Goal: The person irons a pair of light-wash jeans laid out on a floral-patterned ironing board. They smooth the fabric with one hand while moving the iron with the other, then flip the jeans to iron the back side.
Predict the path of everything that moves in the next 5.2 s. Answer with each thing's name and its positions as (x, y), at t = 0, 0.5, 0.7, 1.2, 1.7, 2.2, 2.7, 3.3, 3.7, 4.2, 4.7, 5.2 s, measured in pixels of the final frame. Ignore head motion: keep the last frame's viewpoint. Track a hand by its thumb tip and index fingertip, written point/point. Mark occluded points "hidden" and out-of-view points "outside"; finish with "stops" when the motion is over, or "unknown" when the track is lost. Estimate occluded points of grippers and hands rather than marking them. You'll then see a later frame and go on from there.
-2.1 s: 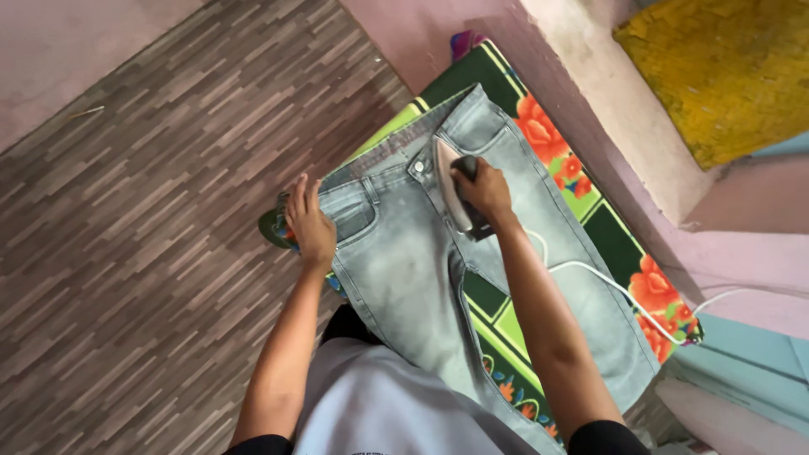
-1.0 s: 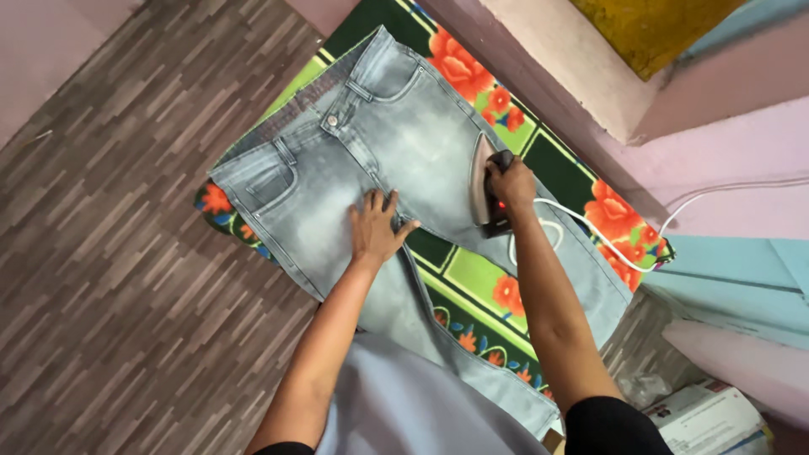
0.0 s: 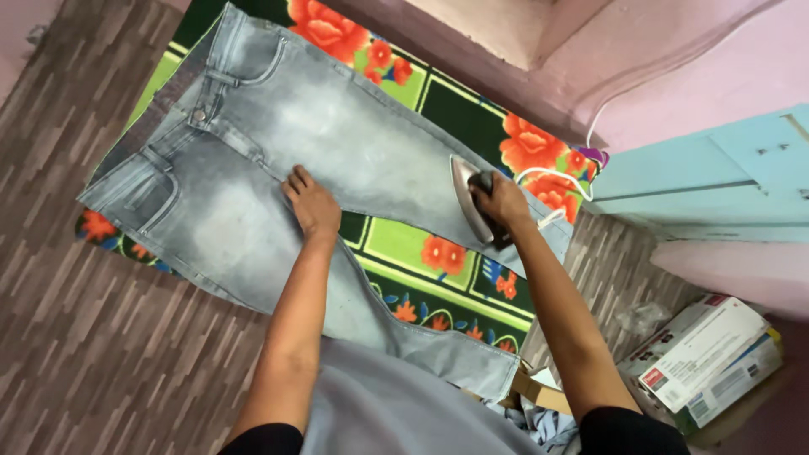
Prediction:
light-wash jeans: (297, 171) (297, 171) (297, 171) (297, 171) (297, 171) (297, 171) (320, 179) (324, 188) (312, 192) (318, 207) (369, 201) (394, 187)
black corded clothes iron: (478, 203) (506, 225) (533, 199) (555, 157) (555, 168) (571, 162) stops
left hand: (324, 193)/(306, 179) (337, 192)/(302, 179) (327, 196)/(304, 171) (354, 210)/(342, 182) (351, 221)/(327, 190) (264, 237)/(234, 208) (166, 256)/(190, 231) (174, 235)/(182, 232) (155, 235)/(155, 235) (160, 249)/(149, 251) (258, 144)/(229, 137) (236, 160)/(192, 140)
right hand: (471, 190)/(489, 183) (505, 207)/(522, 204) (538, 181)/(549, 175) (568, 160)/(582, 155) (553, 183)/(576, 180) (405, 294)/(416, 287) (329, 338)/(353, 314) (328, 336)/(347, 316) (356, 331)/(368, 320) (392, 359)/(410, 352) (513, 295)/(523, 284) (502, 262)/(519, 239)

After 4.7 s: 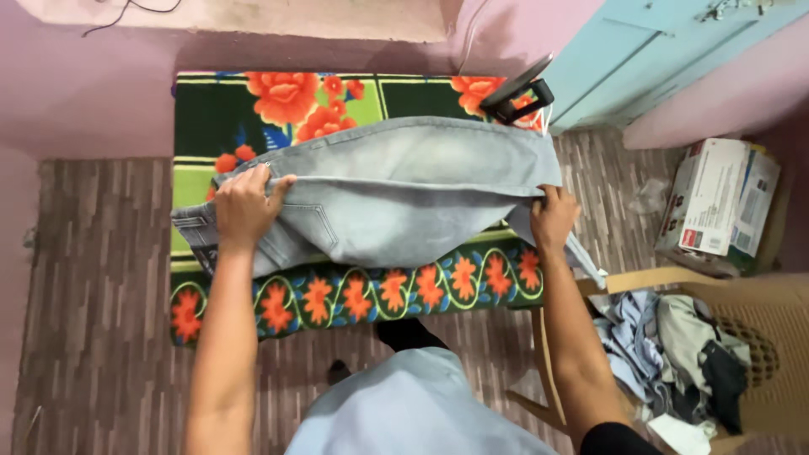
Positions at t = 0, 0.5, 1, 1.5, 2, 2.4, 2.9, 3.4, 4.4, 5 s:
light-wash jeans: (386, 196) (394, 183) (396, 190) (396, 225) (408, 312) (400, 242) (386, 208) (380, 210) stops
left hand: (292, 178)/(265, 186) (264, 222)/(219, 228) (272, 236)/(253, 248) (252, 230)/(217, 236) (243, 291)/(212, 276) (264, 196)/(231, 186) (254, 168)/(224, 166) (250, 252)/(240, 258) (226, 298)/(225, 301) (228, 306)/(217, 303)
right hand: (539, 202)/(540, 189) (512, 192)/(514, 167) (516, 178)/(515, 163) (569, 204)/(566, 189) (608, 270)/(588, 261) (557, 197)/(549, 189) (532, 157)/(537, 139) (511, 225)/(524, 210) (559, 241)/(558, 232) (525, 247)/(523, 230)

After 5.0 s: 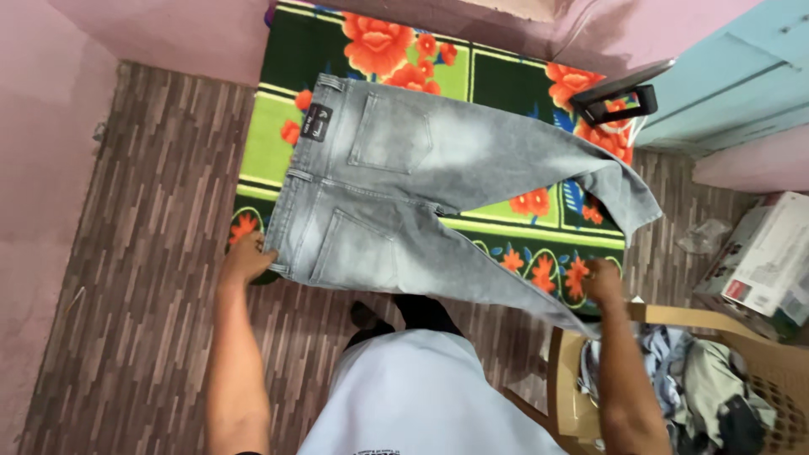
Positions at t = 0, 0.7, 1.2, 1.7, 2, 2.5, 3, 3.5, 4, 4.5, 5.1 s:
light-wash jeans: (436, 197) (438, 194) (439, 185) (452, 174) (452, 172) (450, 173) (427, 142) (432, 138) (437, 155) (433, 186) (444, 185)
left hand: (276, 252)/(266, 246) (303, 175)/(279, 179) (303, 148)/(294, 148) (313, 141)/(302, 149) (329, 122)/(321, 125) (324, 122)/(312, 122) (275, 81)/(248, 82) (293, 145)/(250, 135) (290, 223)/(272, 225) (243, 218)/(229, 219) (392, 229)/(383, 194)
right hand: (580, 270)/(582, 252) (502, 285)/(509, 267) (564, 294)/(553, 286) (588, 208)/(590, 199) (577, 181)/(588, 170) (605, 166)/(623, 148) (601, 155)/(616, 136) (620, 127)/(642, 118) (552, 262)/(586, 248) (660, 288)/(660, 282) (691, 286)/(689, 255)

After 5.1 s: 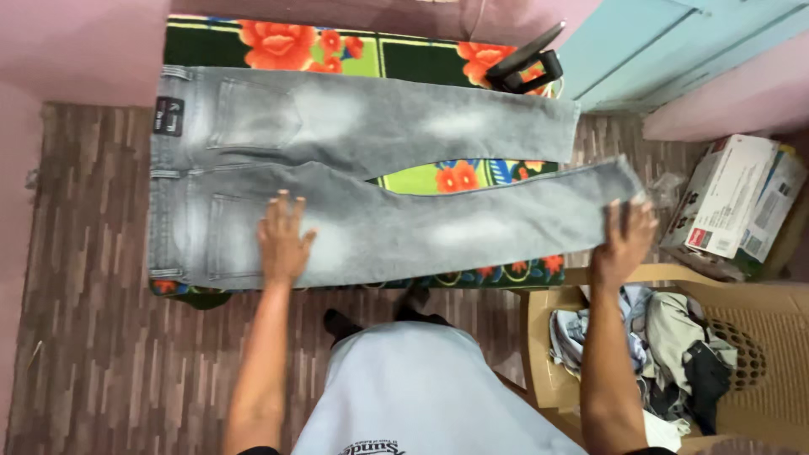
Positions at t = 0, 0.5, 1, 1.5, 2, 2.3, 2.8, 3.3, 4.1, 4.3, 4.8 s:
light-wash jeans: (360, 177) (377, 181) (373, 181) (362, 183) (345, 172) (331, 170) (315, 163) (315, 163) (336, 173) (338, 170) (347, 172)
left hand: (316, 230)/(298, 197) (400, 228)/(378, 204) (406, 234)/(380, 210) (402, 234)/(377, 210) (318, 207)/(301, 188) (288, 216)/(260, 176) (294, 205)/(267, 165) (290, 193)/(264, 162) (324, 160)/(330, 153) (324, 147)/(325, 145) (419, 206)/(405, 173)
right hand: (620, 232)/(610, 201) (575, 190)/(577, 182) (534, 120)/(533, 122) (504, 133)/(498, 135) (352, 160)/(355, 165) (336, 128)/(342, 129) (295, 215)/(279, 185) (346, 177)/(357, 143) (532, 220)/(538, 205) (545, 217)/(548, 204) (473, 214)/(471, 188)

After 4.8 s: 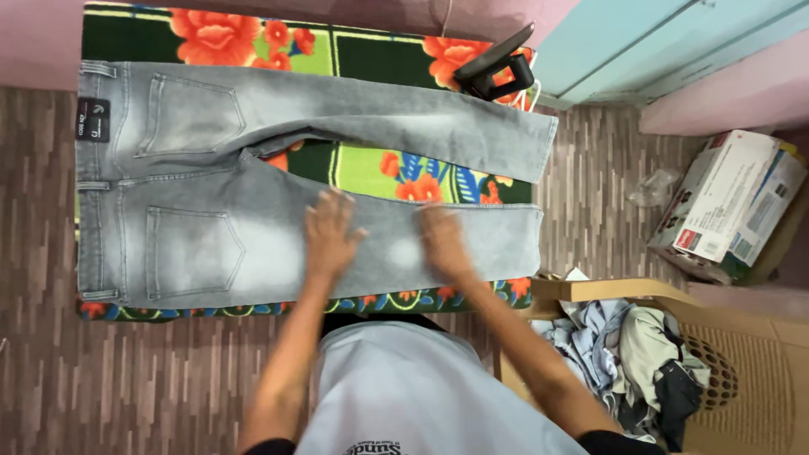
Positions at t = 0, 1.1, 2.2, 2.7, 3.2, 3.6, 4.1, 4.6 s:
left hand: (365, 231)/(348, 197) (342, 260)/(321, 230) (259, 240)/(232, 179) (218, 183)/(207, 155) (175, 246)/(157, 213) (187, 243)/(151, 207) (234, 249)/(219, 212) (271, 225)/(251, 188)
right hand: (426, 237)/(424, 211) (454, 244)/(469, 214) (305, 254)/(316, 215) (250, 228)/(245, 195) (229, 223)/(222, 188) (211, 250)/(213, 207) (297, 225)/(311, 190) (369, 233)/(385, 203)

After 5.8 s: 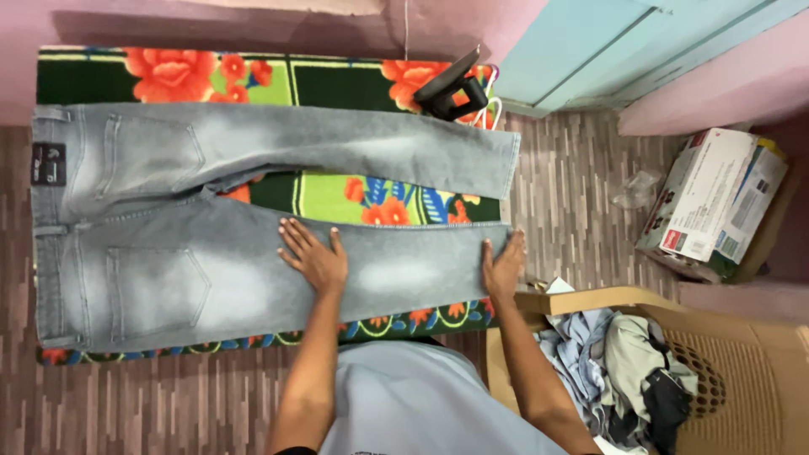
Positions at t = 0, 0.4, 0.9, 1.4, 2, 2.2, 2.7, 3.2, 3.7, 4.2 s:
black corded clothes iron: (451, 88) (451, 88) (453, 90) (465, 80) (407, 269) (354, 271) (326, 259) (308, 275) (370, 285) (305, 253)
left hand: (335, 229)/(293, 219) (382, 219)/(360, 192) (379, 213)/(359, 187) (381, 210)/(360, 185) (279, 280)/(248, 262) (257, 293)/(229, 278) (235, 284)/(203, 268) (220, 300)/(215, 270) (229, 295)/(207, 284) (230, 297)/(205, 289)
right hand: (485, 243)/(517, 231) (459, 160)/(496, 136) (459, 94)/(469, 87) (468, 85)/(487, 70) (396, 279)/(407, 258) (342, 277)/(346, 254) (312, 261)/(315, 239) (291, 283)/(294, 259) (357, 294)/(361, 273) (283, 257)/(294, 237)

